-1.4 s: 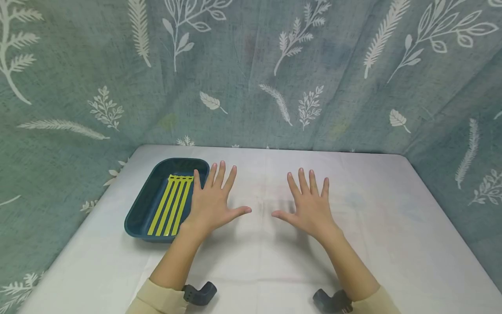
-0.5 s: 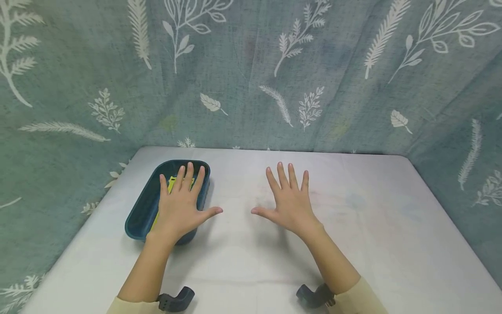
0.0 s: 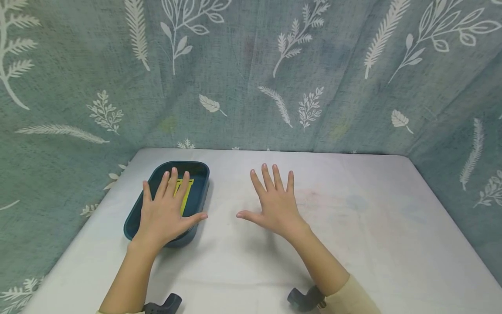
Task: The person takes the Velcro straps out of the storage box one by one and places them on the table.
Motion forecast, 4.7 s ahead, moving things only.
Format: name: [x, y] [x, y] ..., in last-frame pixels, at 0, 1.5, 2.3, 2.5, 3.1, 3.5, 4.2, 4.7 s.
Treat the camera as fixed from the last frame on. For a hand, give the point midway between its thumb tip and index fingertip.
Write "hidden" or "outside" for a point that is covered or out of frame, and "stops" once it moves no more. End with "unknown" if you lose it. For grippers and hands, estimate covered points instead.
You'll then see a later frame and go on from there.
dark teal storage box: [167, 202] [167, 202] [168, 204] [169, 205] [179, 204] [186, 205] [201, 204] [211, 204]
left hand: [189, 193] [138, 211] [133, 210] [134, 213] [144, 215] [153, 215] [167, 214] [177, 213]

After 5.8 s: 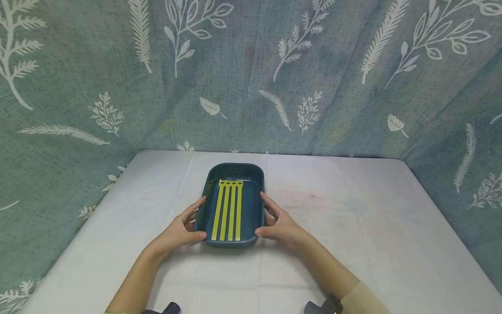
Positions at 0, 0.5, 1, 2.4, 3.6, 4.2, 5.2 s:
dark teal storage box: [232, 205] [240, 206] [252, 207] [278, 211] stops
left hand: [197, 215] [206, 215] [218, 216] [243, 219] [245, 216] unknown
right hand: [248, 211] [256, 212] [268, 215] [296, 220] [304, 210] [305, 184] [266, 166]

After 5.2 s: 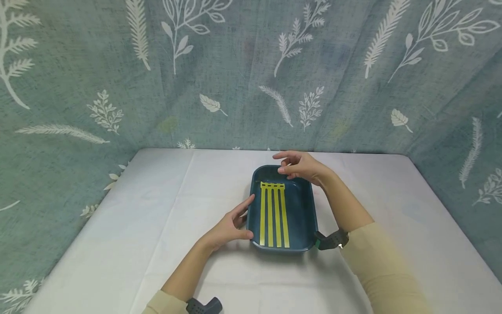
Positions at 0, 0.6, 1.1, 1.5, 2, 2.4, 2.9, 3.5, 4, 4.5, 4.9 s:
yellow Velcro strap: [263, 214] [263, 214] [263, 214] [263, 214] [260, 215] [257, 209] [261, 199] [265, 185] [273, 176] [289, 177] [309, 180]
right hand: [267, 164] [255, 177] [253, 188] [253, 191] [251, 195] [248, 189] [248, 175] [252, 167] [265, 157] [281, 154] [299, 157]

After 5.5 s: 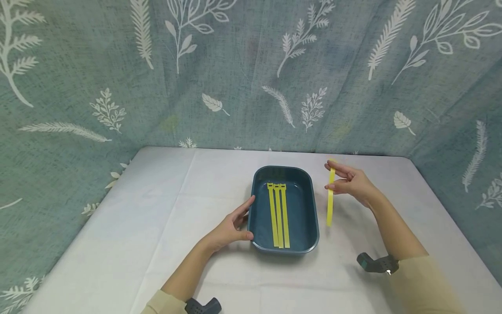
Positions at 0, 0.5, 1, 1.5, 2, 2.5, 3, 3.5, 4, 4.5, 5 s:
yellow Velcro strap: [331, 194] [332, 210] [329, 216] [328, 216] [327, 217] [325, 199] stops
right hand: [317, 173] [318, 190] [314, 201] [313, 203] [314, 205] [312, 197] [310, 184] [301, 170] [287, 166] [266, 173] [259, 182]

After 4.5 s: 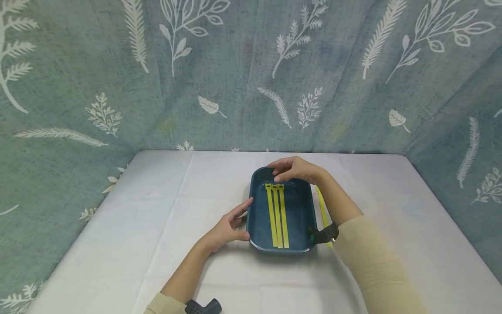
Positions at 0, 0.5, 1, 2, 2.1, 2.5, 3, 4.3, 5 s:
yellow Velcro strap: [271, 215] [271, 215] [271, 215] [262, 211] [261, 209] [257, 216] stops
right hand: [263, 173] [257, 183] [259, 190] [251, 190] [251, 187] [252, 177] [248, 192] [246, 192] [243, 185]

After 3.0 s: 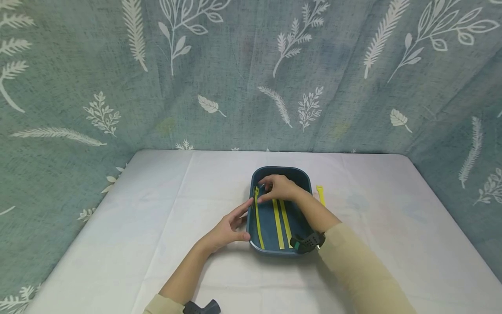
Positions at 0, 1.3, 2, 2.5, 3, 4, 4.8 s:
yellow Velcro strap: [258, 217] [255, 219] [256, 217] [261, 213] [267, 207] [265, 182] [295, 175]
right hand: [248, 193] [247, 192] [243, 186] [246, 180] [247, 176] [253, 163] [280, 152]

